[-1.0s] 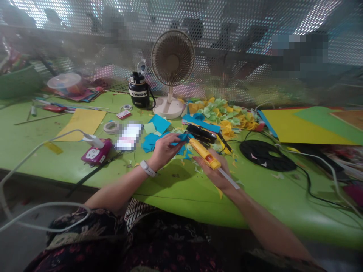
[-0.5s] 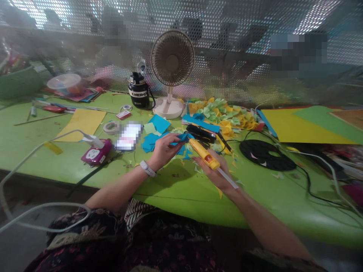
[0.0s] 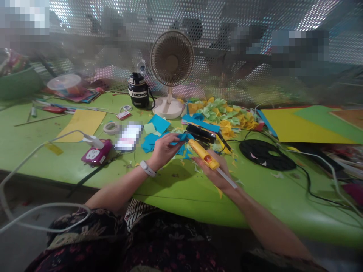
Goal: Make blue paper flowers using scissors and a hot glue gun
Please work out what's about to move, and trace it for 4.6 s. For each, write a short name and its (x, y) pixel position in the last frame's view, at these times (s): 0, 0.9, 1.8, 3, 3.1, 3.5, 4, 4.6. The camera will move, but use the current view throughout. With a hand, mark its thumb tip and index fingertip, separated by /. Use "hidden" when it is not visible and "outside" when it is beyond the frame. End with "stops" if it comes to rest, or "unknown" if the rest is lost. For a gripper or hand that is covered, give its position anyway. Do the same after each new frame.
yellow hot glue gun: (204, 154) (213, 153) (262, 159) (258, 161) stops
small folded blue paper piece: (183, 138) (185, 137) (178, 129) (175, 125) (175, 125) (179, 132) (181, 134) (182, 134)
left hand: (184, 143)/(182, 144) (184, 142)/(178, 143) (179, 132)/(173, 133) (176, 128)/(172, 131) (176, 127)/(172, 131) (182, 141)/(176, 135) stops
right hand: (193, 158)/(206, 163) (201, 155)/(211, 160) (259, 162)/(265, 161) (181, 142)/(183, 144) (182, 138)/(186, 140) (188, 134)/(191, 137) (185, 137)/(190, 140) (186, 138)/(187, 139)

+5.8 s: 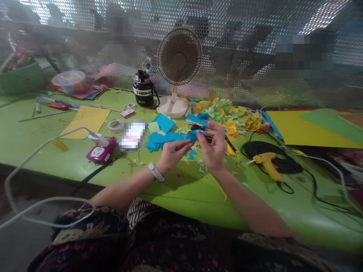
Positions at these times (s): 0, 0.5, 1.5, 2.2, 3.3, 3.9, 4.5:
left hand: (193, 146)/(192, 143) (191, 147)/(188, 149) (188, 140)/(188, 147) (193, 145)/(186, 141) (188, 140)/(186, 142) (189, 141)/(187, 143) (189, 138)/(187, 140)
right hand: (198, 133)/(201, 136) (199, 132)/(201, 135) (194, 138)/(191, 139) (193, 140)/(189, 140) (227, 121)/(223, 122) (221, 155)/(217, 152) (219, 153)/(218, 154)

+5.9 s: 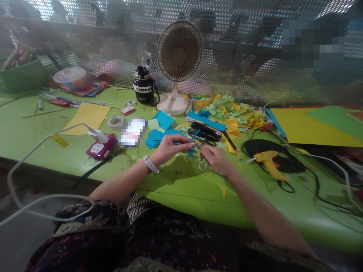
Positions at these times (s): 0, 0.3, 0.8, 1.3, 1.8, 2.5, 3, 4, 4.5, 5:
small folded blue paper piece: (194, 138) (196, 140) (193, 138) (199, 141) (200, 141) (196, 141) (188, 132) (196, 138) (198, 148) (201, 148)
small blue-handled scissors: (200, 149) (199, 149) (199, 149) (199, 151) (199, 151) (198, 149) (206, 141) (211, 145) (212, 145) (220, 143)
left hand: (194, 147)/(191, 145) (195, 146)/(193, 144) (195, 144)/(191, 141) (195, 147)/(191, 145) (194, 147)/(190, 147) (194, 144)/(188, 147) (185, 131)/(185, 131) (192, 139)/(190, 143) (200, 157)/(195, 160) (199, 160)/(200, 154)
right hand: (198, 145)/(202, 159) (197, 148)/(201, 161) (196, 149)/(202, 162) (196, 147)/(199, 160) (198, 148)/(201, 162) (193, 150)/(195, 154) (206, 143)/(203, 147) (198, 145)/(204, 149) (199, 146)/(202, 143) (207, 139)/(210, 145)

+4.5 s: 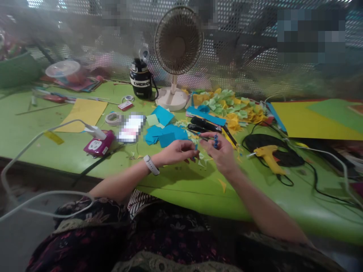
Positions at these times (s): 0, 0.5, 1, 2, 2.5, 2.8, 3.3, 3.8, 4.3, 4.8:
small blue-handled scissors: (212, 140) (221, 138) (220, 137) (205, 147) stops
left hand: (200, 152)/(195, 155) (200, 156)/(200, 150) (198, 146)/(197, 147) (195, 144)/(194, 143) (195, 144)/(194, 142) (195, 143)/(194, 142) (193, 138)/(189, 141) (192, 140)/(191, 137) (193, 139)/(191, 139) (194, 140)/(191, 140)
right hand: (200, 141)/(202, 138) (207, 134)/(210, 141) (210, 133)/(212, 137) (197, 144)/(205, 155) (196, 146)/(202, 156) (196, 147)/(198, 156) (193, 148)/(193, 144) (198, 145)/(194, 147) (198, 145)/(195, 146) (198, 145)/(193, 144)

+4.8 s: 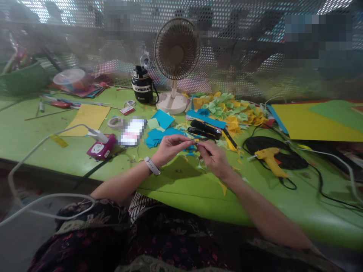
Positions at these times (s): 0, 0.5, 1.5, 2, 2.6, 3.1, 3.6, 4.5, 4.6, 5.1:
small folded blue paper piece: (195, 142) (193, 145) (194, 144) (192, 141) (195, 145) (193, 152) (200, 146) (196, 138) stops
small blue-handled scissors: (204, 150) (202, 151) (204, 150) (201, 150) (205, 147) (201, 152) (210, 142) (206, 148) stops
left hand: (193, 143)/(190, 143) (193, 143)/(187, 146) (193, 144)/(190, 145) (190, 139)/(186, 141) (192, 143)/(190, 147) (193, 146)/(191, 149) (199, 151)/(197, 150) (193, 144)/(193, 143) (193, 144)/(193, 144) (194, 146)/(193, 146)
right hand: (198, 147)/(193, 147) (193, 151)/(193, 146) (197, 148)/(191, 145) (196, 147)/(192, 152) (198, 147)/(196, 147) (190, 157)/(194, 158) (200, 141)/(205, 146) (198, 145)/(199, 153) (198, 145)/(199, 153) (197, 146)/(203, 157)

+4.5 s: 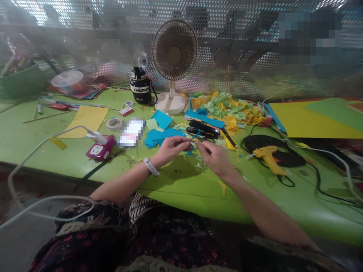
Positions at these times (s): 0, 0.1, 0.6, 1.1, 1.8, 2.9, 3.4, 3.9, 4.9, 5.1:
small folded blue paper piece: (195, 138) (195, 138) (196, 138) (196, 139) (190, 145) (192, 146) (192, 144) stops
left hand: (191, 144)/(192, 143) (191, 143)/(192, 143) (193, 146)/(192, 146) (194, 146)/(192, 146) (191, 144)/(188, 146) (192, 144)/(189, 144) (191, 144)/(186, 143) (191, 142)/(185, 146) (192, 144)/(186, 143) (190, 142)/(187, 142)
right hand: (196, 145)/(198, 153) (197, 144)/(198, 153) (196, 145)/(202, 156) (196, 146)/(201, 157) (191, 151)/(190, 149) (195, 151)/(191, 151) (197, 148)/(191, 146) (195, 150)/(191, 148) (196, 148)/(191, 144) (196, 147)/(191, 143)

